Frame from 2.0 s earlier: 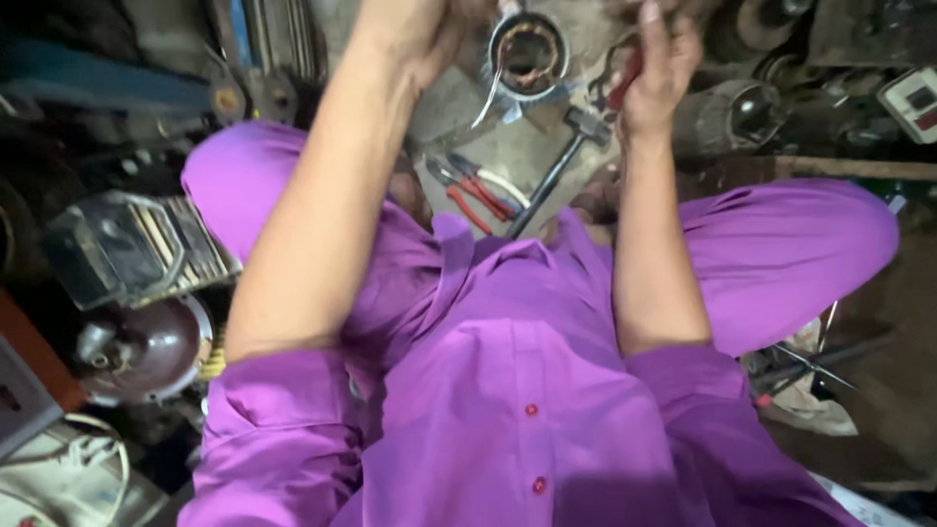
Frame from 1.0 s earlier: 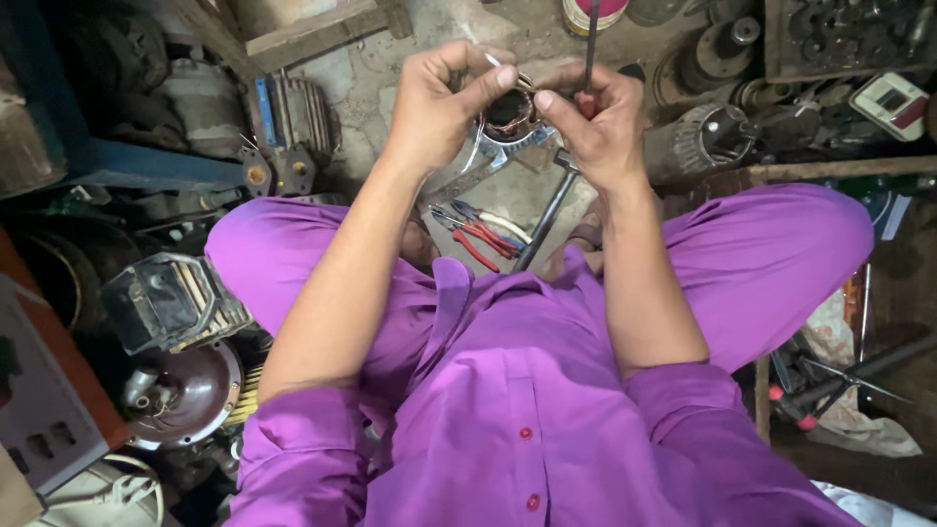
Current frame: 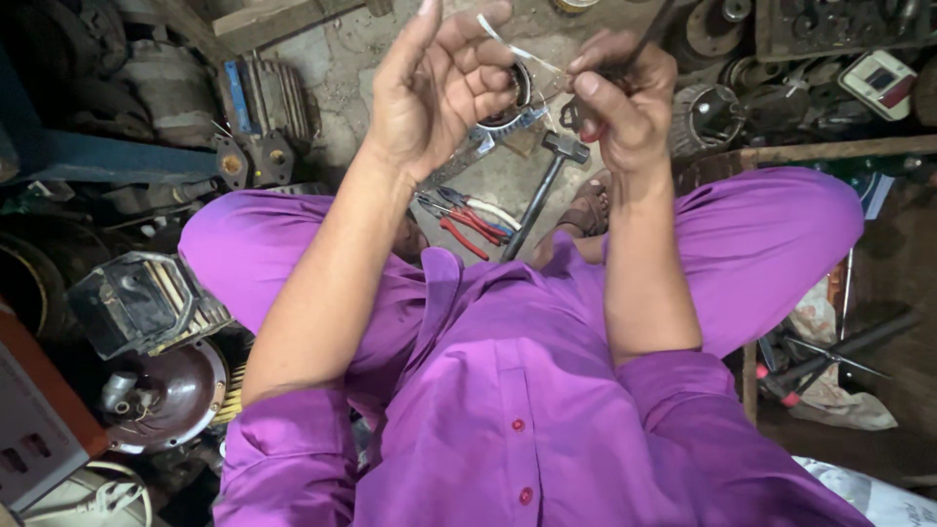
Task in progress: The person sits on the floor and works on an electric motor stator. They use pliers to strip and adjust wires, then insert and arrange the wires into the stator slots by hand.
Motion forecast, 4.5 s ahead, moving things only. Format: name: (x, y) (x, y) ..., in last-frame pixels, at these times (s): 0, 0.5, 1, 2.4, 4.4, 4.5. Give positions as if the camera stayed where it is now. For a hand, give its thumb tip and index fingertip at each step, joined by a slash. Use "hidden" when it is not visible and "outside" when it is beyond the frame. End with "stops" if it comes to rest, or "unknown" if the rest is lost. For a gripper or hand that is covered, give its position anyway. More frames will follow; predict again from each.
red-handled screwdriver: (611, 91) hidden hidden (598, 91) (496, 166) (496, 166)
short white-sleeved wire: (524, 54) (482, 78) hidden hidden (480, 41) (472, 46)
left hand: outside/(503, 16) (364, 21)/(460, 42) (394, 38)/(459, 57) (515, 79)/(507, 75) (499, 13)/(501, 31) (471, 9)/(476, 25)
right hand: (585, 78)/(580, 68) (518, 103)/(526, 80) outside (570, 103)/(571, 93) (458, 243)/(461, 223) (459, 251)/(458, 226)

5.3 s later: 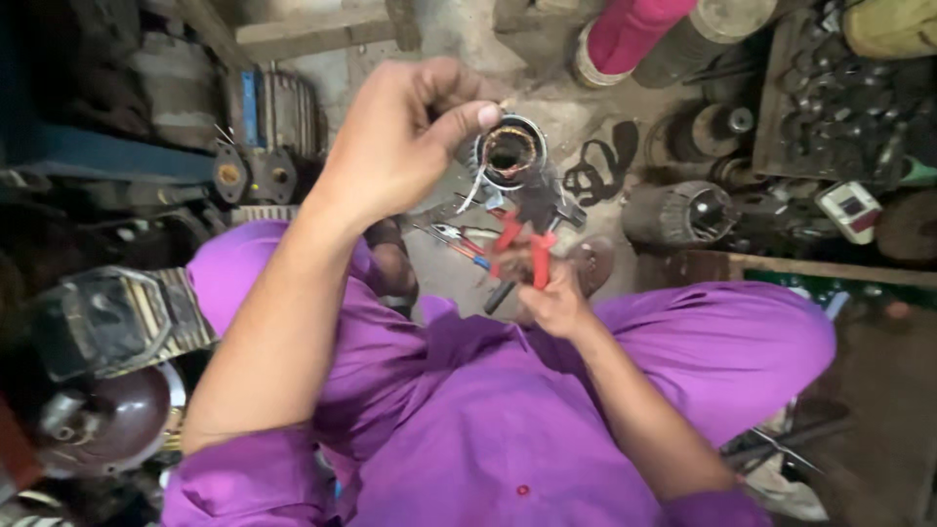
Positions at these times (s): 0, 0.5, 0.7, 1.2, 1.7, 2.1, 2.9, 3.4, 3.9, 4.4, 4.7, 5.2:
short white-sleeved wire: (505, 105) (525, 139) (516, 136) (468, 117) (444, 87) (401, 26) (425, 119) (437, 162) (505, 166) (513, 197) (517, 211) (513, 216)
red-and-black combination pliers: (530, 234) (524, 187) (517, 180) (489, 164) (468, 144) (449, 242) (478, 287) stops
bright red-handled wire cutters: hidden hidden hidden hidden hidden hidden hidden hidden (840, 430) (597, 234) (548, 238) (554, 245)
left hand: (496, 110)/(493, 107) (511, 151)/(494, 149) (502, 147)/(479, 145) (462, 134)/(445, 130) (418, 102)/(413, 96) (386, 50)/(366, 46) unknown
right hand: (519, 288)/(500, 251) (518, 255)/(514, 187) (512, 246)/(509, 181) (497, 216)/(480, 193) (472, 216)/(461, 188) (467, 279)/(442, 248) (773, 382)/(766, 376) (643, 401)/(649, 407) (817, 398)/(823, 383) (584, 257)/(587, 261) (554, 255)/(552, 254) (554, 254)/(564, 254)

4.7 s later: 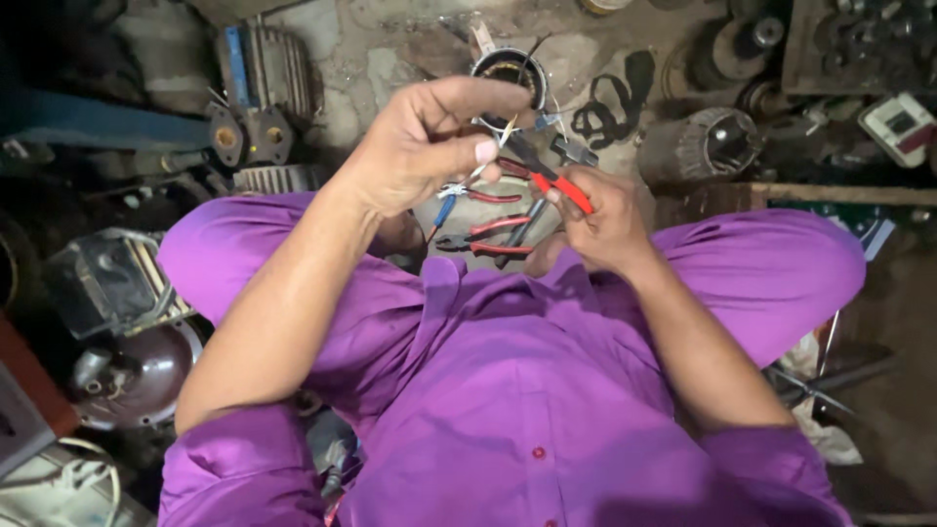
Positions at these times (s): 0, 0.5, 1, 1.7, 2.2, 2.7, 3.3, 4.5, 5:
short white-sleeved wire: (499, 141) (495, 147) (483, 161) (470, 181) (460, 187) (468, 195) (462, 78) hidden hidden
bright red-handled wire cutters: (545, 176) (551, 183) (547, 194) (528, 204) (519, 206) (519, 197) (547, 143) hidden hidden
left hand: (490, 149)/(517, 100) (489, 159)/(517, 108) (479, 176)/(510, 132) (464, 191)/(504, 153) (455, 190)/(495, 157) (452, 184)/(500, 139) (457, 71)/(450, 7) (535, 118)/(536, 43) (526, 40)/outside
right hand: (553, 195)/(550, 194) (552, 192)/(563, 193) (550, 206)/(558, 203) (535, 224)/(544, 223) (529, 231)/(527, 226) (528, 221)/(528, 215) (544, 169)/(544, 157) outside unknown

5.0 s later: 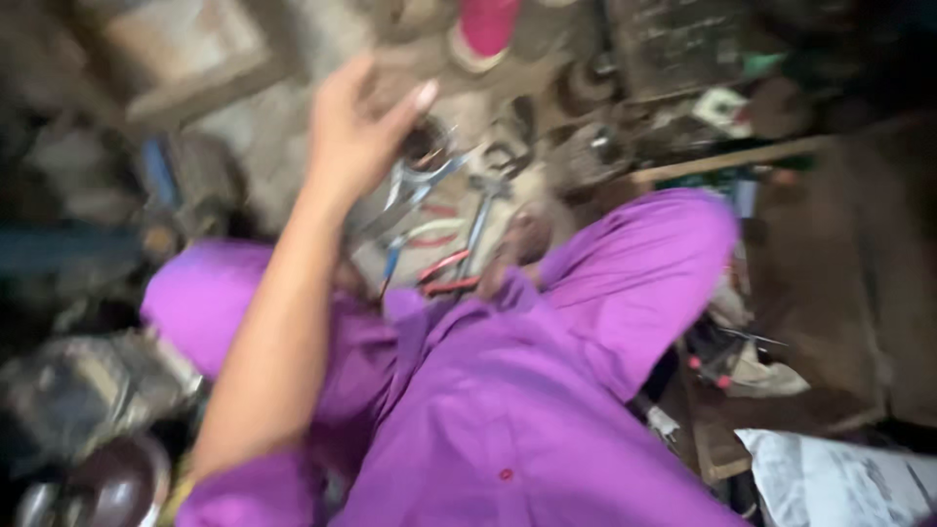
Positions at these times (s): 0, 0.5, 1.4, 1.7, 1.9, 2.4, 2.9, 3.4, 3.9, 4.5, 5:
left hand: (425, 99)/(410, 70) (405, 169)/(389, 172) (389, 138)/(371, 146) (396, 129)/(387, 132) (394, 130)/(379, 135) (376, 120)/(358, 118) (418, 122)/(398, 80) (421, 132)/(401, 99) (423, 159)/(424, 154) (423, 170)/(420, 160) (428, 175)/(421, 150)

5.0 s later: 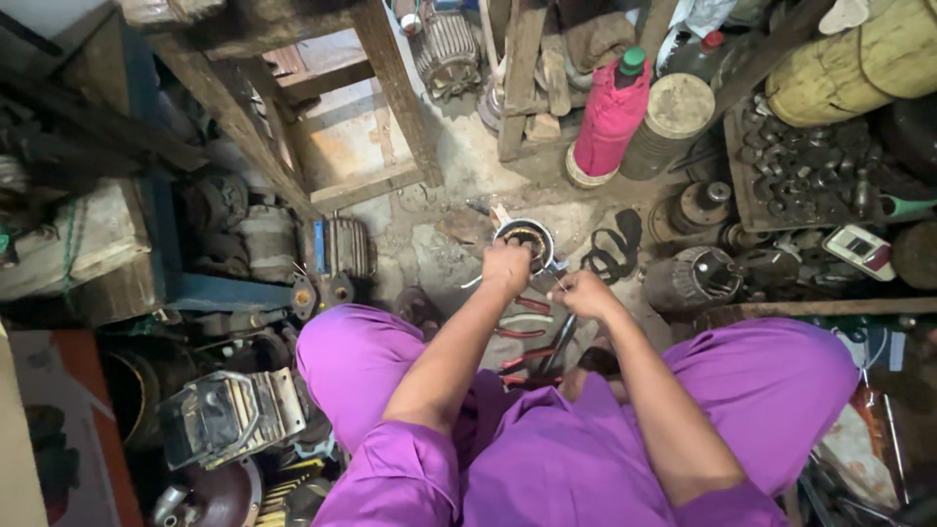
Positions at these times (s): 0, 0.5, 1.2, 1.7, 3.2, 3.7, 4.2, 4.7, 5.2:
left hand: (528, 275)/(525, 252) (534, 291)/(534, 264) (528, 260)/(525, 258) (530, 234)/(527, 231) (521, 266)/(524, 252) (523, 270)/(523, 256) stops
right hand: (548, 298)/(555, 295) (550, 283)/(559, 270) (553, 277)/(556, 271) (544, 269)/(552, 253) (537, 271)/(544, 259) (546, 264)/(536, 241) (550, 261)/(545, 249) (527, 256)/(531, 265) (538, 265)/(543, 257)

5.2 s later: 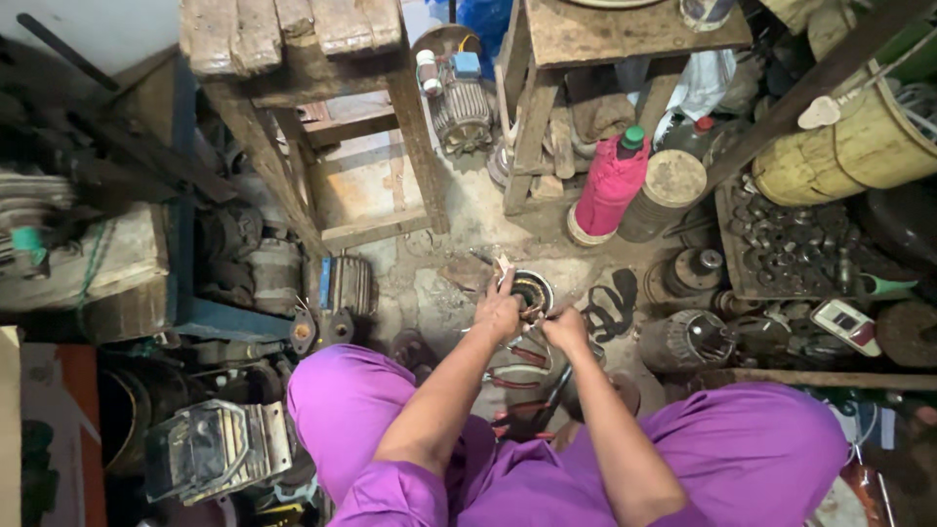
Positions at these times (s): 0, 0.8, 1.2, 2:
right hand: (535, 317)/(541, 310) (563, 292)/(569, 290) (538, 315)/(554, 316) (537, 307)/(535, 318)

